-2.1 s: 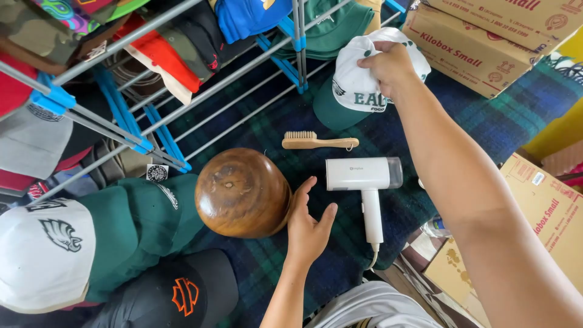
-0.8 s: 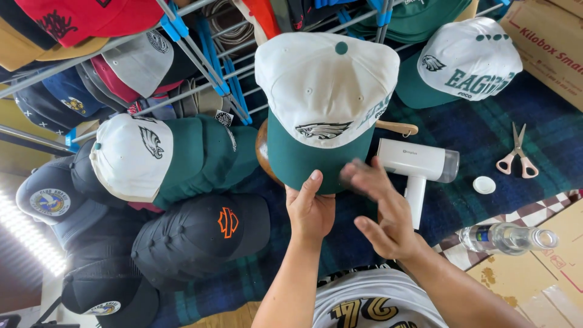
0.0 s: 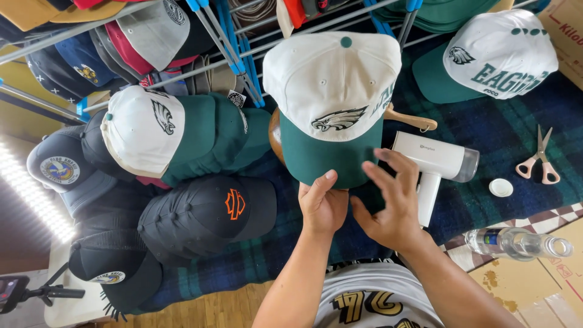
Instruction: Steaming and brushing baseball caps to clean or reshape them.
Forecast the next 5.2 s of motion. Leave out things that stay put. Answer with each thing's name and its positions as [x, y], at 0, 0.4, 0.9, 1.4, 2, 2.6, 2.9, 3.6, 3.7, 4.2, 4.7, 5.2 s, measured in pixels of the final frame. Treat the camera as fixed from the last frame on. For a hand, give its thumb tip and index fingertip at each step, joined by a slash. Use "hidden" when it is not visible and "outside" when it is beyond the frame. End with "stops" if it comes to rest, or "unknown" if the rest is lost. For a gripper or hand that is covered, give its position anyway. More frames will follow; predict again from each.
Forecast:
white Eagles cap with green brim: [330, 105] [331, 133] [339, 131] [313, 138] [310, 147] [310, 146] [310, 148] [305, 136] [308, 139] stops
left hand: [331, 172]/[314, 139] [284, 164]/[307, 138] [272, 127]/[286, 119] [265, 104]/[264, 99] [273, 115]/[278, 102] [283, 93]/[296, 94] [284, 93]/[296, 95] [282, 184]/[242, 107] [306, 191]/[248, 116] [266, 166]/[247, 107] [244, 119]/[285, 99] [311, 186]/[251, 126]
right hand: [353, 191]/[364, 161] [369, 182]/[351, 171] [416, 174]/[415, 159] [358, 173]/[333, 173] [358, 117]/[348, 102] [322, 92]/[312, 81] [301, 84]/[300, 84] [345, 164]/[344, 80] [332, 184]/[347, 92] [354, 141]/[344, 79] [350, 85]/[306, 82] [334, 179]/[350, 100]

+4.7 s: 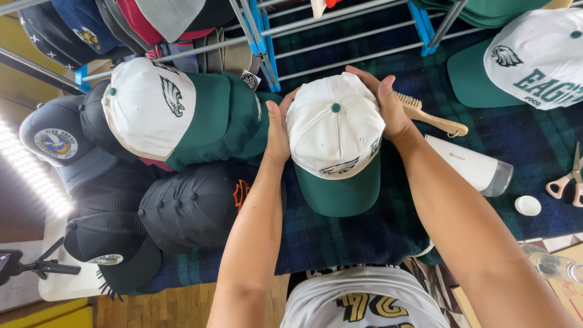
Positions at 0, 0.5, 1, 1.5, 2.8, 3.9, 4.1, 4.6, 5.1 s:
wooden brush: [425, 116] [425, 116] [425, 116] [425, 116] [418, 111] [417, 170] [388, 174] [284, 173] [360, 205]
left hand: [266, 107]/[312, 87] [334, 188]/[271, 114] [298, 175]/[263, 110] [288, 79]/[322, 79] [311, 172]/[282, 152] [302, 183]/[311, 189] [300, 182]/[310, 187] [279, 194]/[308, 191] [279, 196]/[306, 174]
right hand: [394, 81]/[339, 70] [359, 183]/[386, 96] [393, 155]/[391, 84] [370, 64]/[331, 64] [424, 103]/[443, 90] [433, 188]/[436, 179] [406, 195]/[410, 186] [319, 187]/[306, 185] [395, 216]/[386, 217]

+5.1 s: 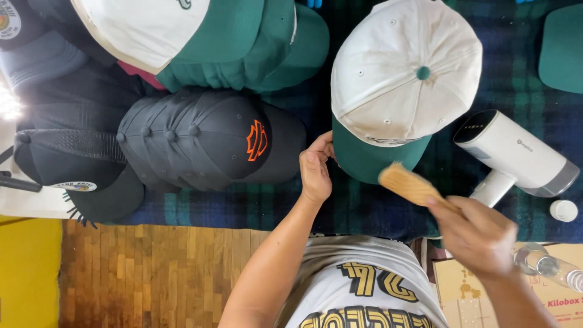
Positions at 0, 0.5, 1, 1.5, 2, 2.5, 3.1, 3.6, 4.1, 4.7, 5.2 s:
wooden brush: [421, 191] [358, 172] [385, 200] [395, 198] [438, 166] [377, 210] [466, 126] [460, 91] [493, 40] [454, 134] [508, 75]
left hand: [309, 154]/[341, 130] [297, 149]/[343, 131] [309, 153]/[340, 132] [309, 150]/[338, 132] [312, 152]/[337, 134] [304, 153]/[331, 132] [340, 151]/[331, 136] stops
right hand: [439, 204]/[430, 203] [399, 199]/[378, 194] [399, 222]/[392, 215] [438, 203]/[434, 195] [448, 194]/[447, 182] [402, 225]/[386, 218] [466, 158]/[473, 139] [467, 127]/[468, 112] [519, 64]/[507, 47] [456, 158]/[460, 144] [527, 112]/[533, 88]

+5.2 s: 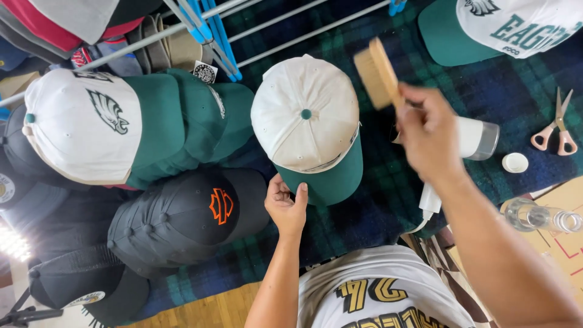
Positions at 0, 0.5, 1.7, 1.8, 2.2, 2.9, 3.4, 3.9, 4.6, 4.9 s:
wooden brush: [384, 84] [330, 48] [349, 144] [335, 163] [268, 177] [337, 164] [375, 157] [372, 60] [363, 126] [363, 126]
white handheld steamer: [463, 138] [463, 138] [463, 138] [463, 138] [463, 138] [463, 138] [463, 138] [463, 138] [442, 134] [438, 126]
left hand: [300, 185]/[288, 174] [301, 184]/[288, 173] [302, 183]/[289, 171] [301, 184]/[289, 172] [299, 181]/[288, 171] [301, 183]/[289, 171] [301, 182]/[289, 172] [297, 182]/[286, 174] [288, 182]/[287, 171] [287, 182]/[287, 171]
right hand: [408, 107]/[403, 88] [345, 41]/[339, 41] [373, 158]/[362, 150] [363, 179]/[348, 171] [303, 186]/[275, 181] [368, 85]/[352, 84] [383, 174]/[381, 164] [378, 97]/[378, 79] [415, 176]/[438, 181] [427, 163]/[421, 154]

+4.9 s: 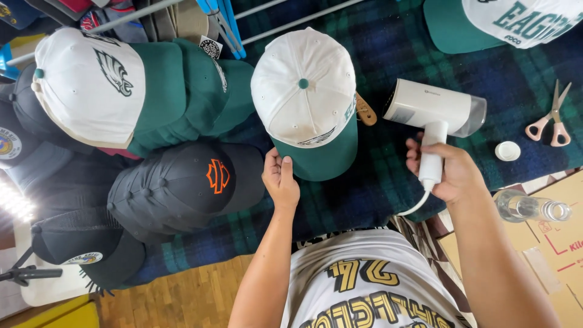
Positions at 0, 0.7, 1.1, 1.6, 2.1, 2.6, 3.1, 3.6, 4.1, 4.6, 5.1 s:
white handheld steamer: [436, 111] [441, 117] [431, 114] [414, 124] [404, 130] [402, 143] [388, 165] [380, 163] [388, 168] [409, 139] [412, 131]
left hand: [285, 157]/[286, 148] [285, 157]/[289, 149] [284, 157]/[289, 151] [285, 157]/[289, 151] [295, 155]/[288, 152] stops
right hand: [423, 147]/[419, 138] [419, 167]/[417, 143] [402, 168]/[404, 149] [379, 173]/[384, 158] [379, 178]/[374, 164] [373, 188]/[373, 172] [354, 176]/[365, 171] [378, 194]/[382, 199] [357, 185]/[358, 199] [377, 170]/[378, 172] [375, 165]/[378, 163]

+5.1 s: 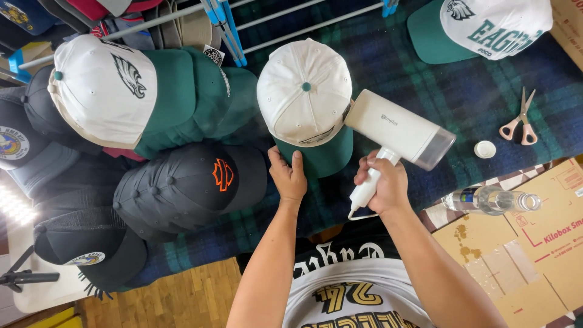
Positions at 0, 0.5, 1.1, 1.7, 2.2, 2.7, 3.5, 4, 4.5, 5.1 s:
white handheld steamer: [399, 131] [390, 141] [380, 163] [379, 175] [357, 190] [394, 146] [401, 83] [405, 72] [344, 37] [333, 32]
right hand: [368, 161]/[370, 160] [359, 172]/[362, 169] [346, 188]/[350, 185] [343, 191]/[343, 193] [358, 190]/[355, 197] [365, 175]/[367, 171] [394, 122]/[394, 123] [397, 116]/[397, 118] [343, 87]/[361, 92] [348, 65]/[368, 82]

